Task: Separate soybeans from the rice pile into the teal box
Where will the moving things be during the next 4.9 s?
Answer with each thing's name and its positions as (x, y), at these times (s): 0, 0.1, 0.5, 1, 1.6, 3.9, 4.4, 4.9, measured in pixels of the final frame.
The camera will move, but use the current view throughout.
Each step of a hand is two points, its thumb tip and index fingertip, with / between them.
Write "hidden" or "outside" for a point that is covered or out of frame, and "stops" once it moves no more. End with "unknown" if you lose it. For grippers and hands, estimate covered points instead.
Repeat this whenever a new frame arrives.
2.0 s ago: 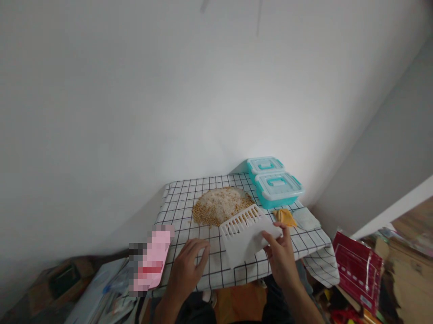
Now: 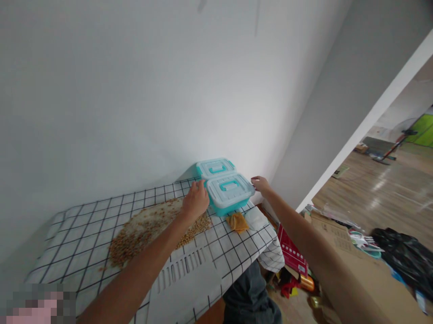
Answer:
clear lid with teal handle: (229, 189) (232, 190) (228, 191) (230, 189) (230, 174) (216, 165) stops
left hand: (208, 188)/(207, 182) (215, 191)/(212, 183) (231, 213)/(222, 191) (225, 208)/(213, 185) (225, 210)/(208, 182) (208, 171)/(204, 168) stops

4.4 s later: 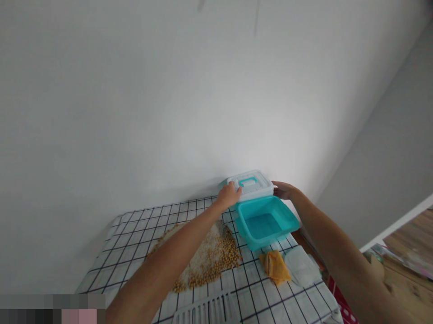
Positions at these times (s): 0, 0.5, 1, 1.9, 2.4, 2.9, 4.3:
clear lid with teal handle: (250, 183) (250, 183) (252, 186) (249, 174) (183, 177) (111, 234) (112, 249)
clear lid with teal handle: (250, 187) (250, 187) (252, 189) (248, 179) (165, 192) (70, 264) hidden
left hand: (240, 189)/(236, 185) (241, 189)/(236, 185) (241, 186)/(236, 183) (237, 169)/(237, 169) (138, 193)/(145, 183) (26, 305)/(39, 293) (43, 306)/(69, 294)

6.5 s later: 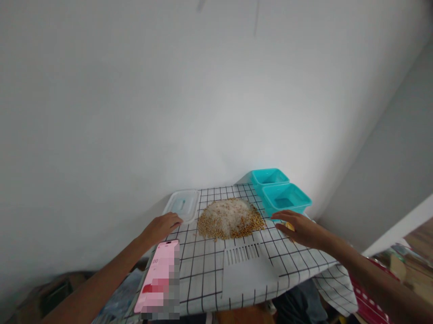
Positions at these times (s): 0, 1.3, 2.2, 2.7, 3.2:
white slotted sifting scraper: (248, 268) (248, 268) (248, 268) (248, 270) (272, 253)
left hand: (179, 223)/(182, 224) (255, 271)/(256, 275) (225, 263)/(226, 264) (226, 265)/(228, 264) (221, 261)/(222, 259)

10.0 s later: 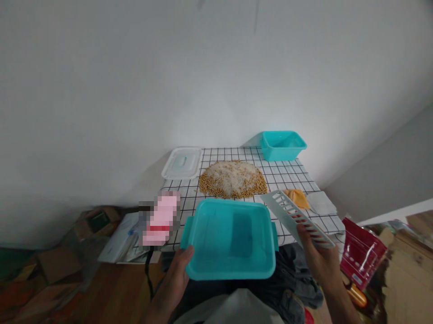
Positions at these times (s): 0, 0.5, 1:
white slotted sifting scraper: (296, 221) (289, 220) (285, 211)
teal plastic box: (231, 239) (244, 243) (240, 232)
left hand: (193, 244)/(203, 232) (230, 291)/(185, 229) (220, 260)/(213, 231)
right hand: (299, 227)/(294, 216) (288, 228)/(285, 220) (285, 215)/(283, 212)

